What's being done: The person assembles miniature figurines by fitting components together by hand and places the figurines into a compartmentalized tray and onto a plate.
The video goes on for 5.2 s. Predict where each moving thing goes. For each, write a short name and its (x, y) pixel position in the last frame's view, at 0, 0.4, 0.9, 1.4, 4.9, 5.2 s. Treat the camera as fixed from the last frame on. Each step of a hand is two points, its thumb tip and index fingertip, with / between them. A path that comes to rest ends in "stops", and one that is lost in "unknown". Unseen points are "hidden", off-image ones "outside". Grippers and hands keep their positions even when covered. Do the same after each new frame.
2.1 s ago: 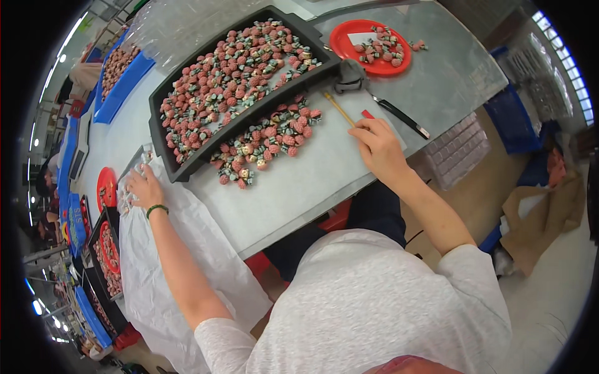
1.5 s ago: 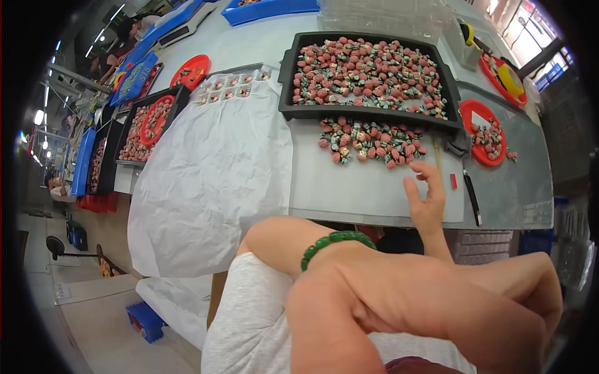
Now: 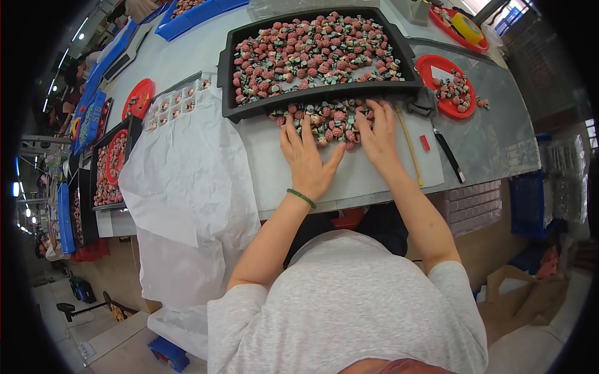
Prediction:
left hand: (342, 147)/(307, 119) (352, 157)/(308, 119) (330, 142)/(300, 117) (315, 138)/(300, 117) (342, 177)/(337, 161) (345, 182)/(340, 168)
right hand: (359, 116)/(369, 103) (361, 125)/(366, 109) (378, 144)/(380, 128) (361, 142)/(362, 129) unknown

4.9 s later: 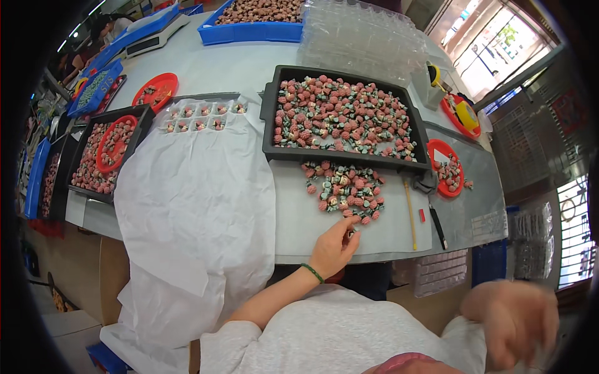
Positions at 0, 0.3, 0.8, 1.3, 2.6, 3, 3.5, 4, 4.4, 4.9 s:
pink and green figurine: (351, 233) (347, 236) (352, 226) (348, 232) (363, 218) (350, 218) (349, 216) (348, 213) (288, 167) (222, 118)
pink and green figurine: hidden hidden hidden hidden hidden (374, 204) (363, 220) (362, 220) (356, 215) (222, 118)
left hand: (354, 235)/(351, 221) (354, 240)/(351, 227) (351, 233)/(352, 222) (350, 237)/(348, 226) (357, 214)/(364, 204) (348, 208)/(354, 204) (359, 209)/(365, 213) (350, 210)/(356, 200) (355, 221)/(355, 203) (234, 118)/(227, 106)

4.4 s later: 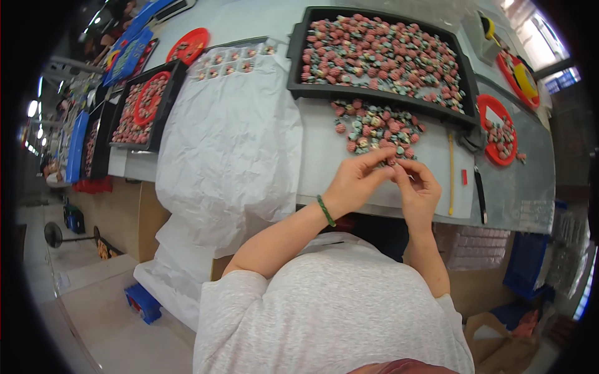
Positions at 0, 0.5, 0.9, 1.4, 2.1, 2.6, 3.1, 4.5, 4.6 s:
pink and green figurine: (319, 101) (254, 55) hidden hidden hidden hidden hidden hidden hidden
pink and green figurine: (390, 162) (254, 55) hidden hidden hidden hidden hidden hidden hidden
pink and green figurine: hidden hidden hidden (421, 126) (395, 166) (387, 165) (365, 161) (372, 154) (373, 154)
pink and green figurine: hidden hidden hidden hidden hidden hidden (424, 148) (388, 160) (389, 159)
left hand: (388, 168)/(391, 149) (265, 55)/(258, 44) (283, 64)/(267, 54) (314, 62)/(303, 37) (389, 161)/(393, 153) (381, 161)/(387, 152) (381, 159)/(388, 157) (378, 154)/(384, 146) (380, 154)/(386, 148)
right hand: (395, 170)/(397, 161) (384, 179)/(382, 172) (396, 182)/(395, 176) (435, 137)/(433, 123) (397, 177)/(401, 165) (399, 176)/(403, 169) (422, 143)/(420, 136) (392, 176)/(408, 156) (394, 176)/(411, 153)

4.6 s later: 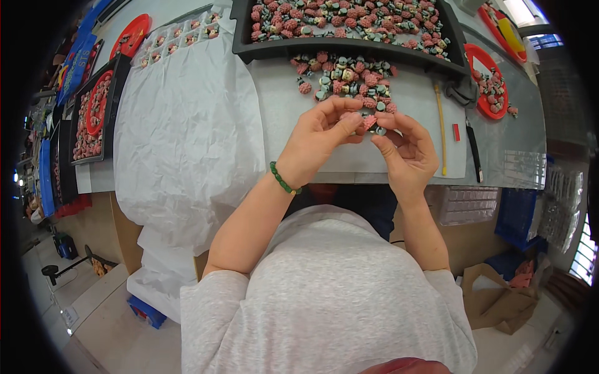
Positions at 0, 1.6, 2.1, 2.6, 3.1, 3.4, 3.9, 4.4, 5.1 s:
pink and green figurine: (347, 116) (361, 156) hidden hidden hidden hidden hidden (329, 144) (334, 136)
pink and green figurine: (373, 124) (506, 104) (512, 115) (512, 115) (512, 115) (512, 115) hidden hidden hidden
pink and green figurine: (513, 110) (513, 110) (513, 110) (513, 110) (516, 114) (510, 115) (515, 126) stops
pink and green figurine: hidden hidden hidden hidden hidden hidden hidden (395, 117) (366, 138)
left hand: (356, 116)/(363, 107) (373, 160)/(376, 152) (355, 152)/(357, 147) (354, 154)/(358, 151) (355, 154)/(360, 151) (353, 156)/(359, 153) (360, 155)/(364, 148) (348, 140)/(355, 136) (360, 135)/(361, 127)
right hand: (376, 140)/(395, 112) (478, 104)/(482, 98) (478, 109)/(482, 108) (470, 158)/(475, 151) (515, 130)/(518, 118) (506, 115)/(508, 103) (518, 122)/(530, 114) (396, 129)/(401, 111) (371, 147)/(371, 132)

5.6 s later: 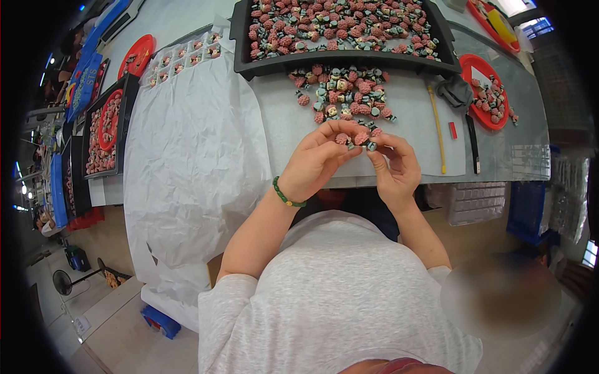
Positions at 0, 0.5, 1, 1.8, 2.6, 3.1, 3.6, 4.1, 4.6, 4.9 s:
pink and green figurine: (364, 141) (359, 136) (144, 91) hidden hidden hidden hidden hidden hidden hidden
left hand: (351, 141)/(358, 125) (360, 149)/(358, 118) (151, 90)/(145, 92) (164, 81)/(146, 86) (316, 61)/(314, 39) (367, 17)/outside (365, 16)/outside (362, 14)/outside stops
right hand: (374, 153)/(384, 135) (366, 143)/(365, 131) (392, 146)/(389, 137) (381, 151)/(382, 144) (401, 144)/(402, 133) (398, 150)/(398, 142) (392, 152)/(392, 146) stops

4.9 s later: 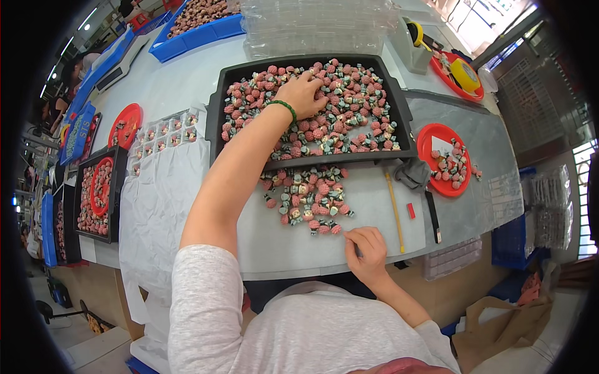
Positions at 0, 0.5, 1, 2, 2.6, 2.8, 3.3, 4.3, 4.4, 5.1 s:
handful of pink figurines: (319, 93) (314, 99) (279, 101) hidden hidden hidden hidden hidden hidden hidden
pink and green figurine: hidden hidden hidden hidden hidden (349, 202) (355, 202) (312, 239) (308, 238) (294, 239)
pink and green figurine: hidden hidden hidden hidden hidden hidden hidden hidden (334, 206) (317, 240)
left hand: (324, 98)/(319, 84) (319, 93)/(310, 87) (278, 77)/(288, 87) (292, 205)/(265, 179) (298, 211)/(272, 186) (295, 209)/(263, 183) (296, 229)/(287, 208) (304, 236)/(313, 222) (301, 232)/(313, 223) (312, 235)/(317, 230)
right hand: (352, 239)/(349, 235) (351, 238)/(350, 234) (354, 236)/(353, 231) (311, 231)/(325, 199) (313, 233)/(331, 195) (343, 221)/(359, 193) (355, 212)/(358, 197) (329, 236)/(333, 227) (335, 218)/(338, 206) (324, 249)/(326, 235)

